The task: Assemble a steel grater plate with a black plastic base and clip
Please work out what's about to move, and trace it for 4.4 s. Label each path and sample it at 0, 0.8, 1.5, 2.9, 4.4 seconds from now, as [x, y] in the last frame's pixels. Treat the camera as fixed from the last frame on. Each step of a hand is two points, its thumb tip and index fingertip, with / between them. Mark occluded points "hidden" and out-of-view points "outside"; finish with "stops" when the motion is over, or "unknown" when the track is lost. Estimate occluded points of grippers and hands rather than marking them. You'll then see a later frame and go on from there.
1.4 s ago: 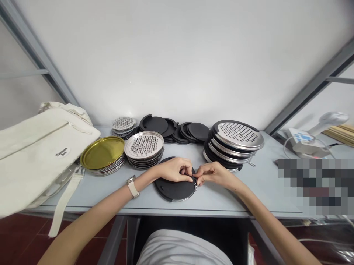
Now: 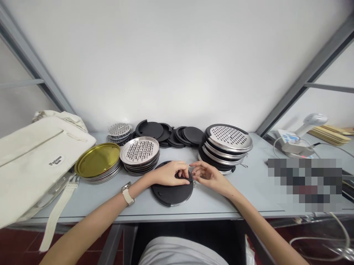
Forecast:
left hand: [189, 184]/[187, 180] [190, 180]/[189, 176] [190, 180]/[192, 173] [190, 179]/[193, 174] [192, 180]/[195, 177]
right hand: [194, 177]/[191, 167] [195, 172]/[194, 171] stops

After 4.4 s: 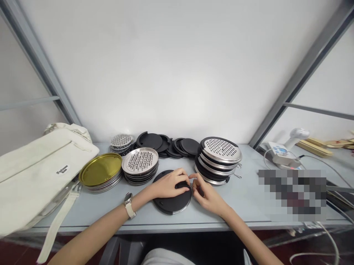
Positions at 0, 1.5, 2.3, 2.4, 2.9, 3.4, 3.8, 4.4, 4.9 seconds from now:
left hand: [188, 190]/[191, 187] [189, 189]/[191, 186] [188, 189]/[191, 186] [189, 189]/[193, 185] [188, 189]/[191, 182] [188, 189]/[190, 182] [189, 189]/[194, 183] [189, 188]/[193, 185] [189, 188]/[195, 180]
right hand: [194, 190]/[189, 181] [194, 186]/[193, 186] [192, 186]/[194, 193] stops

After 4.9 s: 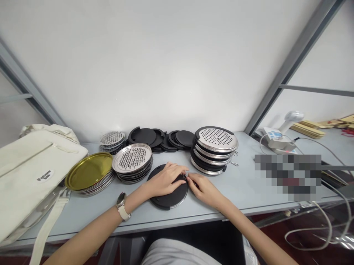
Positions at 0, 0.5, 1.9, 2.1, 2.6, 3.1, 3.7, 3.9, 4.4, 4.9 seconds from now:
left hand: [185, 181]/[190, 173] [185, 181]/[190, 176] [184, 182]/[188, 176] [184, 182]/[188, 176] [184, 182]/[188, 177] [184, 181]/[188, 177] [183, 179]/[186, 180] [184, 180]/[187, 176] [182, 182]/[179, 180] [183, 181]/[185, 176]

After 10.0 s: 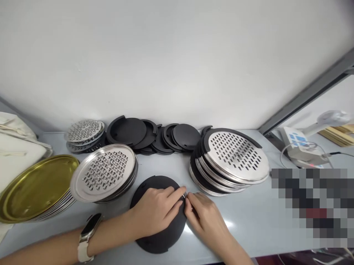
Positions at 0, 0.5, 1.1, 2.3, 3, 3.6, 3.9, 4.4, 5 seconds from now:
left hand: [179, 203]/[186, 189] [179, 202]/[184, 190] [179, 203]/[182, 194] [178, 203]/[176, 200] [177, 204]/[185, 194] [178, 204]/[183, 194] stops

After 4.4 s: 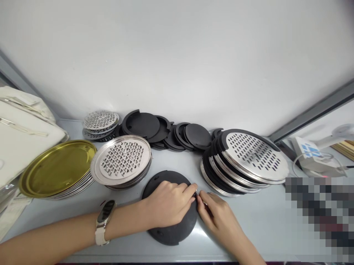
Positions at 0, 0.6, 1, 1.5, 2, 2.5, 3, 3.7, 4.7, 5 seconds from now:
right hand: [198, 198]/[201, 208] [199, 199]/[202, 209] [198, 198]/[200, 208] [198, 198]/[200, 206] [199, 198]/[200, 206] [198, 199]/[200, 208] [198, 199]/[199, 206] [198, 197]/[196, 203] [198, 197]/[201, 206] [199, 198]/[200, 206]

